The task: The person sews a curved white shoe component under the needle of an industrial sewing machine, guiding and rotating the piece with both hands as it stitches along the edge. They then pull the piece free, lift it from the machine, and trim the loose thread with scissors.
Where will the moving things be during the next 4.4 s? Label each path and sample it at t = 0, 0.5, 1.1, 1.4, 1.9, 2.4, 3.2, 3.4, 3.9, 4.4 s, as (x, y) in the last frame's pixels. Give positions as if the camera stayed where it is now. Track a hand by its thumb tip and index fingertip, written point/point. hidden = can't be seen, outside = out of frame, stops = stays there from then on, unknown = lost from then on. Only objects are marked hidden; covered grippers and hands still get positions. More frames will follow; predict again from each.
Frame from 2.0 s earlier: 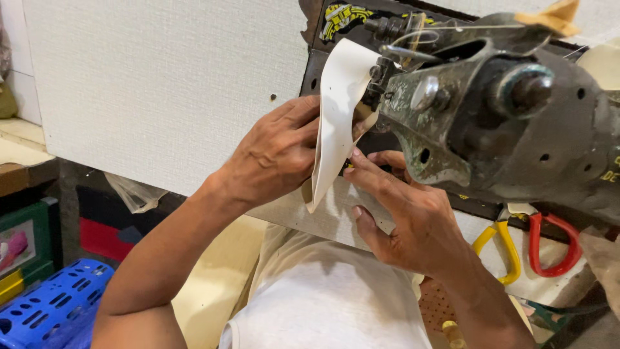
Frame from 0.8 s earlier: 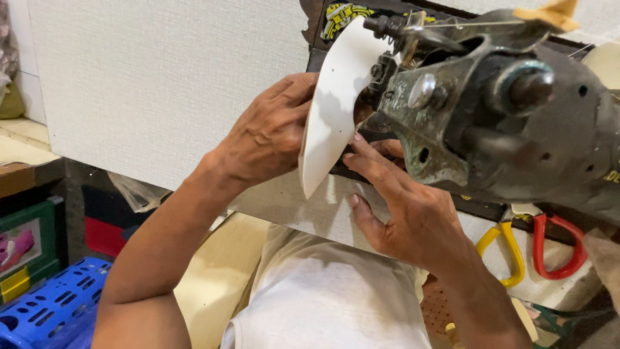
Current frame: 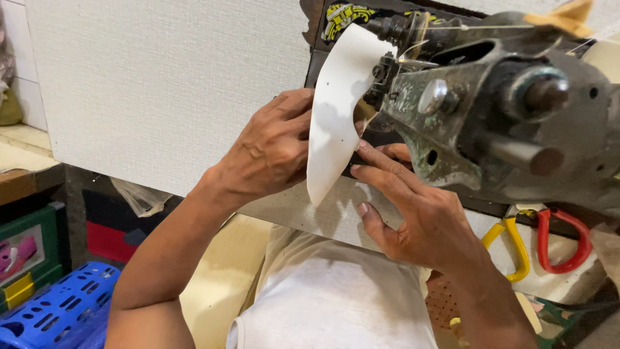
curved white shoe component: (337, 107) (336, 108) (337, 108) (340, 111) (346, 116) (344, 114) (341, 120) (339, 120) (348, 121) (347, 121)
left hand: (331, 154)/(354, 126) (328, 151)/(350, 127) (332, 154)/(354, 131) (332, 162)/(353, 142) (354, 164)/(363, 143) (359, 167)/(370, 139) (355, 179)/(361, 147) (357, 176)/(359, 150) (363, 175)/(372, 158) (362, 167)/(363, 141)
right hand: (363, 206)/(358, 172) (365, 206)/(361, 171) (369, 203)/(367, 172) (373, 203)/(372, 166) (390, 201)/(384, 165) (393, 197)/(386, 164) (367, 212)/(373, 177) (371, 215)/(392, 143) (388, 234)/(391, 139) (385, 201)/(407, 155)

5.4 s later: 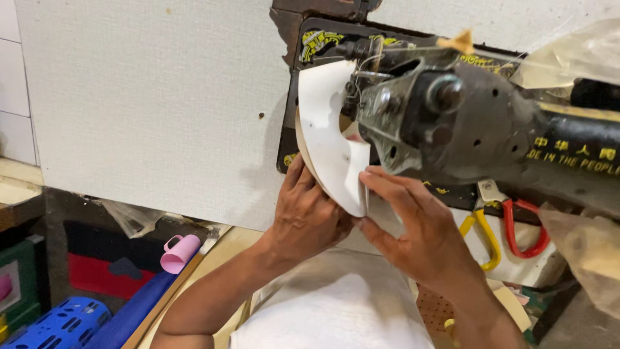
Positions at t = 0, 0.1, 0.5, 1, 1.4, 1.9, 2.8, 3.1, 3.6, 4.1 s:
curved white shoe component: (322, 138) (320, 137) (320, 139) (319, 140) (321, 137) (327, 130) stops
left hand: (355, 212)/(353, 178) (353, 219)/(353, 186) (362, 222)/(358, 183) (364, 203)/(362, 172) (355, 201)/(355, 174) (365, 198)/(364, 173) (352, 195)/(357, 177) (353, 194)/(357, 176) (344, 197)/(349, 180) (343, 190)/(348, 170)
right hand: (360, 227)/(367, 177) (357, 232)/(369, 179) (354, 226)/(364, 182) (405, 190)/(381, 157) (352, 233)/(353, 177) (388, 209)/(390, 136) (418, 193)/(440, 123) (426, 193)/(442, 131) (363, 199)/(364, 155) (381, 208)/(383, 170)

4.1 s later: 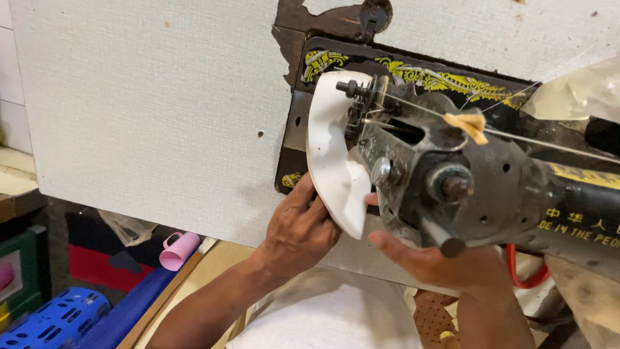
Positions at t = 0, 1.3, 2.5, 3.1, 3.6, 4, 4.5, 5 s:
curved white shoe component: (328, 147) (324, 152) (328, 146) (328, 144) (329, 137) (329, 134) stops
left hand: (341, 212)/(347, 191) (346, 220)/(349, 195) (341, 212)/(342, 191) (339, 211)/(342, 195) (325, 207)/(336, 182) (322, 205)/(337, 186) (313, 195)/(325, 191) (348, 182)/(351, 166)
right hand: (378, 234)/(382, 195) (358, 237)/(365, 204) (356, 242)/(360, 207) (361, 242)/(362, 204) (361, 242)/(365, 207) (360, 243)/(364, 209) (366, 235)/(370, 199) (364, 220)/(368, 184)

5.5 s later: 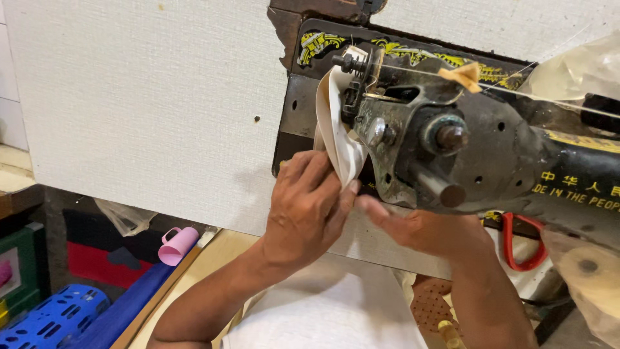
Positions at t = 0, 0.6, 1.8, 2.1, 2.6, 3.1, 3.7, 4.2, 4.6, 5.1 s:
left hand: (353, 189)/(347, 176) (344, 195)/(348, 177) (349, 172)/(343, 154) (345, 179)/(342, 159) (335, 171)/(337, 151) (345, 155)/(342, 150) (343, 163)/(336, 155) (340, 157)/(325, 154) (346, 142)/(329, 130) (336, 128)/(337, 142)
right hand: (363, 207)/(385, 154) (370, 199)/(372, 175) (386, 193)/(380, 172) (367, 197)/(364, 166) (364, 198)/(362, 157) (378, 192)/(376, 158) (379, 180)/(382, 143) (374, 176)/(377, 134) (365, 177)/(364, 134) (365, 178)/(362, 137)

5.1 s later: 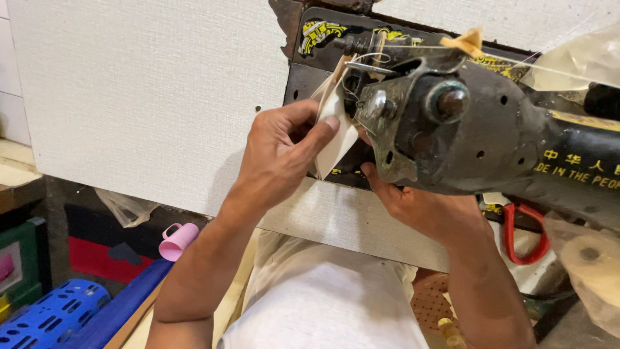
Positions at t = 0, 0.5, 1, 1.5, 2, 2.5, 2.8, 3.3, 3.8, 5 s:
curved white shoe component: (332, 111) (332, 110) (329, 107) (335, 106) (328, 96) stops
left hand: (338, 118)/(338, 133) (330, 88)/(330, 94) (331, 91)/(328, 83) (328, 119)/(314, 98) (338, 158)/(342, 125) (339, 158)/(345, 128) (331, 152)/(339, 126) (334, 156)/(346, 121) (323, 114)/(313, 113) (350, 155)/(347, 125)
right hand: (366, 169)/(364, 127) (364, 165)/(361, 128) (362, 163)/(357, 125) (365, 161)/(365, 129) (371, 162)/(363, 133) (381, 164)/(376, 137) (371, 165)/(370, 134) (368, 163)/(362, 130) (372, 157)/(358, 121) (373, 155)/(357, 124)

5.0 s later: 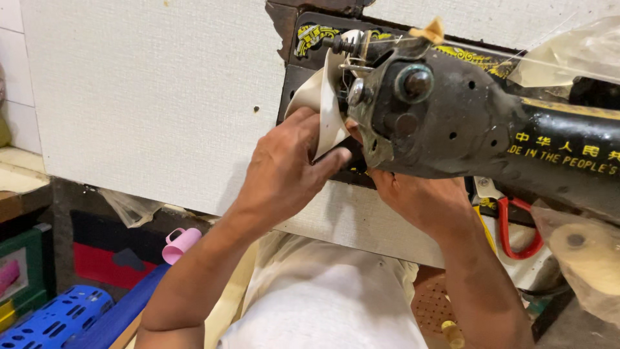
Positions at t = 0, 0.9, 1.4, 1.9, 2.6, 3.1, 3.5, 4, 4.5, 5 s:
curved white shoe component: (325, 99) (325, 101) (324, 98) (325, 93) (327, 90) (327, 88) (326, 84) stops
left hand: (346, 152)/(342, 123) (320, 160)/(316, 140) (309, 156)/(314, 143) (311, 147)/(316, 140) (332, 142)/(330, 130) (323, 141)/(329, 129) (328, 133)/(330, 123) (322, 102)/(314, 117) (333, 131)/(326, 131) (334, 131)/(331, 125)
right hand: (369, 153)/(352, 122) (373, 160)/(361, 132) (374, 156)/(358, 121) (373, 152)/(363, 120) (380, 155)/(371, 121) (393, 144)/(380, 113) (413, 127)/(376, 114) (370, 141)/(353, 115) (378, 151)/(368, 122) (378, 149)/(366, 116)

